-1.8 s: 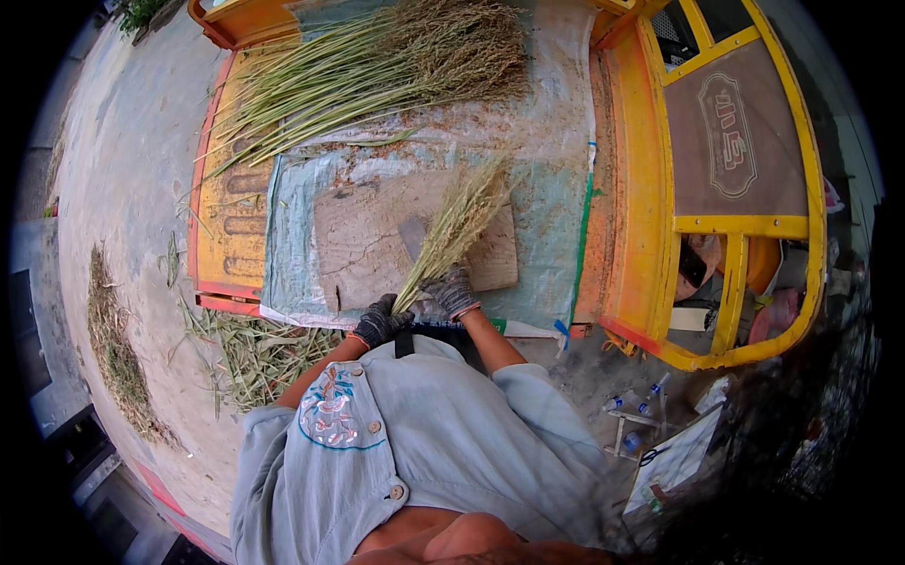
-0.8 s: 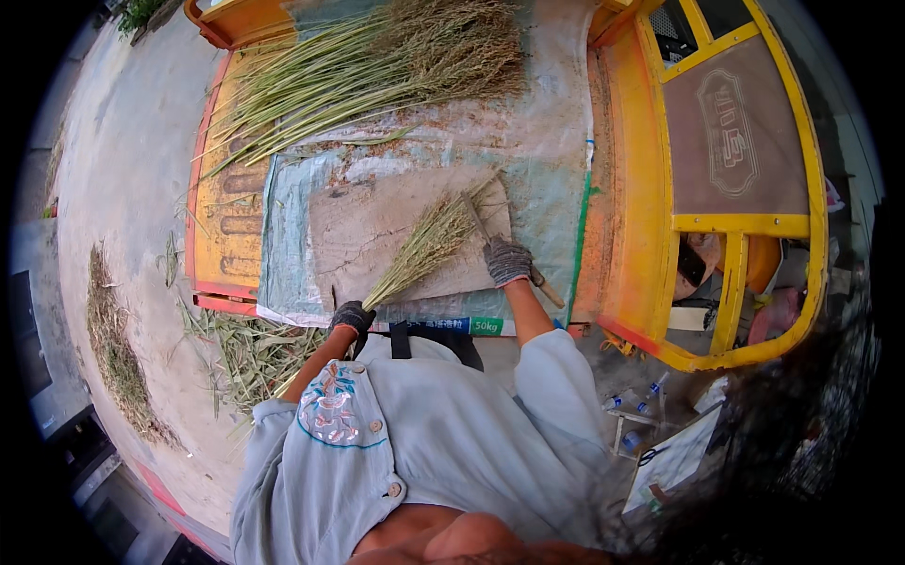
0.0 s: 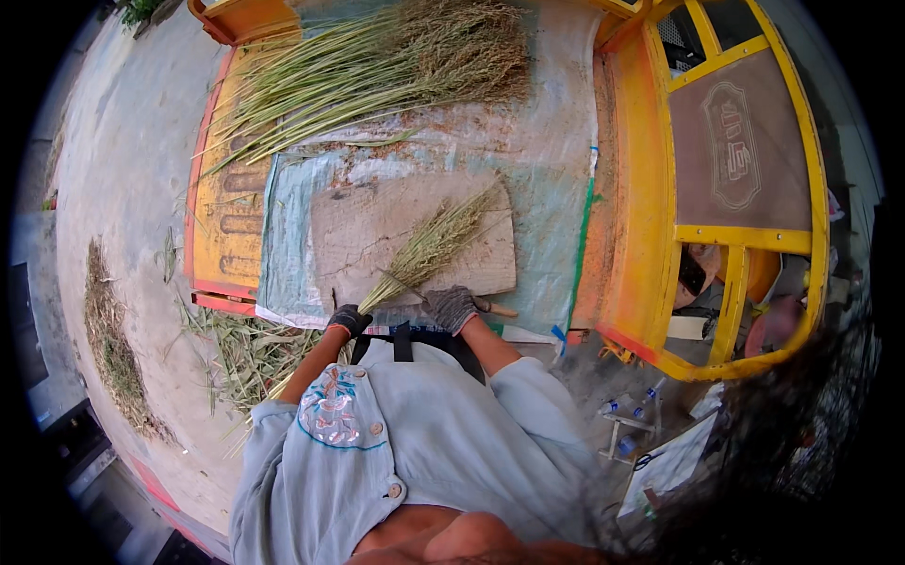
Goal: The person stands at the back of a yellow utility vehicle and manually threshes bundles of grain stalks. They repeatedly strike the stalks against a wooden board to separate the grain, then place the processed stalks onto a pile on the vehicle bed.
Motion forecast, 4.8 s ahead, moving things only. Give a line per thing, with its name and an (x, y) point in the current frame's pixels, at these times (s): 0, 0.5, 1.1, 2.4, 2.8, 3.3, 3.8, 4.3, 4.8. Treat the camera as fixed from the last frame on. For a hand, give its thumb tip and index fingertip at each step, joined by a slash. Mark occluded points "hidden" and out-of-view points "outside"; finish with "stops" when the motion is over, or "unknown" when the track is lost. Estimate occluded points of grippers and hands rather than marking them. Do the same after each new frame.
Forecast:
slim bundle of sorghum stalks: (382, 292) (391, 287) (397, 293) (392, 297) (379, 300) (377, 295) (375, 296) (377, 300) (354, 326)
wooden-handled metal blade: (438, 301) (441, 302) (455, 299) (473, 312) (485, 280) (482, 274) (479, 283) (444, 293) (471, 263)
left hand: (371, 320)/(359, 317) (379, 330)/(370, 336) (381, 316)/(384, 326) (380, 331)/(378, 330) (365, 317)/(359, 316) (356, 321)/(353, 318) (359, 318)/(355, 317) (356, 333)/(349, 328) (334, 347)/(330, 342)
right hand: (430, 294)/(442, 289) (427, 300)/(438, 295) (446, 304)/(458, 297) (460, 321)/(470, 319) (468, 276)/(479, 274) (473, 272)/(485, 271) (468, 282)/(479, 280) (434, 294)/(443, 292) (456, 261)/(464, 259)

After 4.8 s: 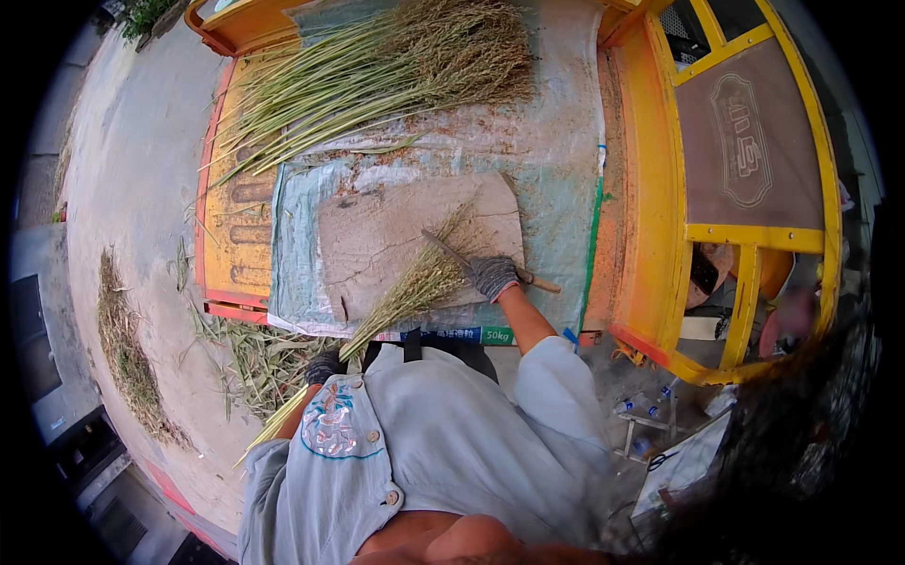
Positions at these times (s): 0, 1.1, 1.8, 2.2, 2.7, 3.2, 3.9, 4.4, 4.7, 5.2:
slim bundle of sorghum stalks: (365, 333) (347, 331) (350, 321) (350, 323) (345, 328) (342, 326) (340, 319) (400, 299) (393, 313) (397, 316)
wooden-handled metal blade: (481, 268) (487, 267) (484, 276) (444, 299) (473, 267) (485, 254) (514, 241) (460, 314) (485, 262) (482, 282)
left hand: (345, 354)/(341, 349) (321, 358)/(315, 352) (333, 343)/(325, 338) (331, 343)/(325, 340) (328, 346)/(323, 345) (326, 347)/(319, 343) (334, 349)/(325, 341) (386, 312)/(388, 332) (386, 321)/(385, 316) (376, 315)/(378, 322)
right hand: (465, 267)/(474, 264) (472, 261)/(483, 263) (474, 269)/(484, 270) (424, 302)/(436, 296) (458, 267)/(470, 268) (470, 247)/(483, 249) (506, 234)/(514, 240) (449, 313)/(457, 304) (473, 258)/(484, 258) (471, 279)/(482, 278)

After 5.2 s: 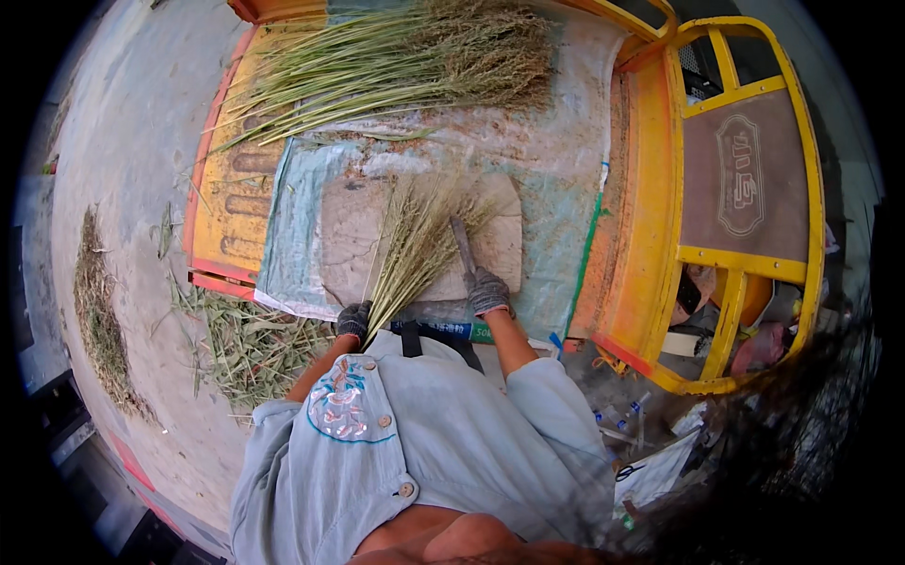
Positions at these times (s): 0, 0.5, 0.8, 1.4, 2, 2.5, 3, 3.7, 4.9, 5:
slim bundle of sorghum stalks: (386, 305) (390, 306) (394, 302) (387, 291) (372, 293) (363, 296) (359, 297) (354, 296) (348, 301) (346, 288)
wooden-handled metal blade: (477, 278) (461, 298) (445, 301) (481, 283) (459, 293) (469, 285) (460, 271) (449, 293) (475, 273) (465, 264)
left hand: (365, 302)/(365, 309) (372, 309)/(372, 304) (391, 329)/(387, 319) (374, 324)/(365, 319) (361, 317)/(352, 312) (352, 314)/(344, 310) (339, 306)/(336, 305) (338, 303)/(337, 303) (353, 329)/(339, 322) (348, 328)/(335, 320)
right hand: (466, 274)/(476, 274) (449, 296)/(460, 293) (430, 302)/(443, 299) (469, 278)/(481, 280) (453, 285)/(463, 282) (461, 282)/(472, 281) (453, 268)/(466, 269) (444, 286)/(454, 287) (473, 271)/(482, 270) (459, 264)/(469, 263)

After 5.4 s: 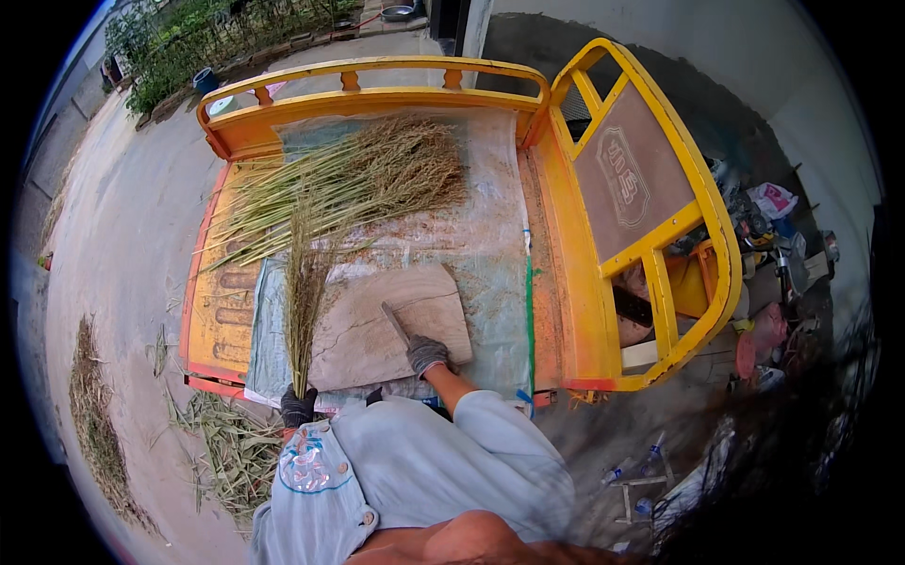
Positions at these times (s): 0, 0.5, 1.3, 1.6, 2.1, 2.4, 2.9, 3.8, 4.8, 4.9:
slim bundle of sorghum stalks: (301, 346) (386, 251) (446, 253) (430, 214) (451, 214) (449, 212) (428, 221) (422, 226) stops
left hand: (313, 391)/(302, 388) (382, 297)/(371, 296) (378, 368)/(365, 343) (355, 300)/(349, 281) (377, 257)/(376, 249) (371, 247)/(372, 247) (379, 259)/(370, 248) (327, 231)/(330, 223) (339, 224)/(336, 218) (338, 225)/(338, 220)
right hand: (411, 346)/(413, 346) (341, 357)/(347, 340) (403, 281)/(405, 287) (417, 213)/(417, 218) (452, 212)/(462, 226) (517, 272)/(532, 278) (468, 241)/(485, 241) (409, 272)/(419, 270) stops

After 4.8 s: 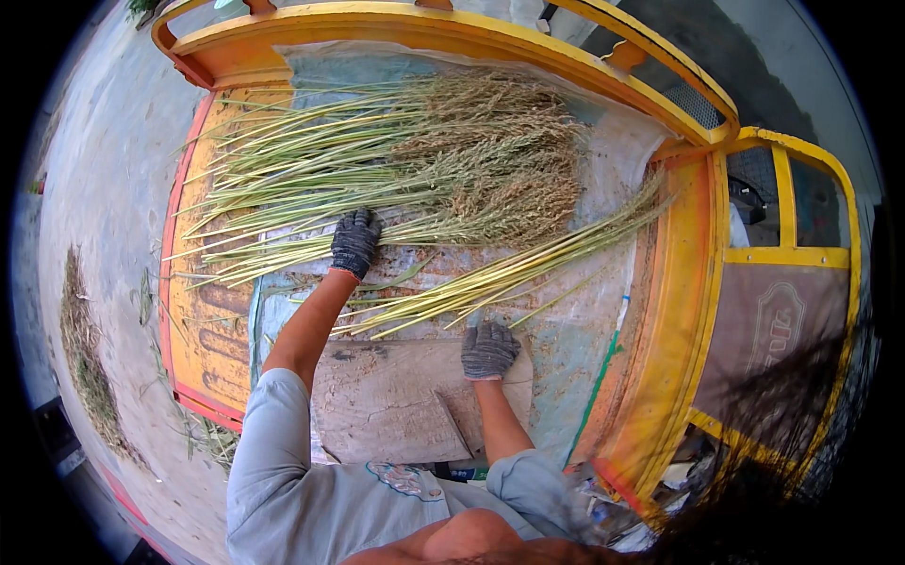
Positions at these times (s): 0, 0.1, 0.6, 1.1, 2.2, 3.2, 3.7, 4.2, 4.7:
bushy bundle of sorghum stalks: (382, 234) (383, 236) (382, 224) (385, 231) (393, 196) (390, 192) (352, 190) (395, 235) (381, 209)
left hand: (378, 229)/(373, 217) (377, 232)/(376, 220) (366, 213)/(355, 207) (364, 229)/(368, 213) (379, 217)/(373, 191) (375, 214)/(363, 196) (344, 252)/(335, 218) (368, 250)/(374, 229) (360, 239)/(352, 214)

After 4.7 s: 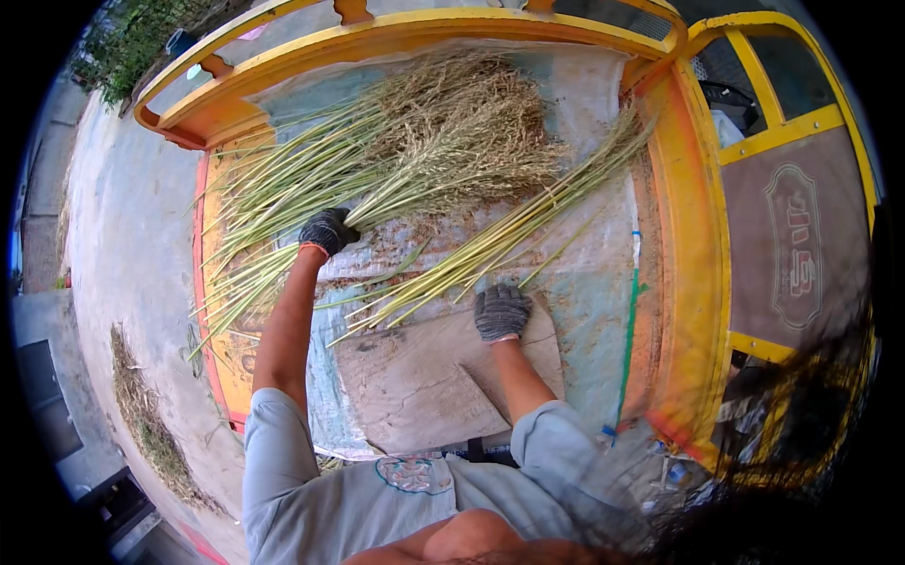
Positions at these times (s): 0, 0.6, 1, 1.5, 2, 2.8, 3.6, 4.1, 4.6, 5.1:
wooden-handled metal blade: (495, 407) (495, 407) (495, 407) (495, 407) (495, 407) (495, 407) (495, 407) (507, 405) (567, 414) (549, 369)
bushy bundle of sorghum stalks: (372, 208) (360, 287) (457, 385) (451, 407) (457, 452) (460, 439) (493, 413) (395, 417) (424, 417) (426, 419)
left hand: (358, 238)/(349, 219) (356, 350)/(358, 343) (441, 468)/(453, 451) (434, 486)/(451, 467) (431, 503)/(452, 479) (461, 476)/(469, 447) (465, 482)/(446, 463) (403, 485)/(389, 482) (401, 456)/(388, 452) (397, 457)/(388, 451)
right hand: (482, 296)/(492, 293) (478, 290)/(490, 284) (439, 405)/(421, 388) (435, 426)/(424, 410) (654, 347)/(648, 344) (604, 345)/(587, 343) (470, 415)/(478, 419) (498, 418)/(521, 391) (555, 416)/(564, 408) (544, 374)/(550, 372)

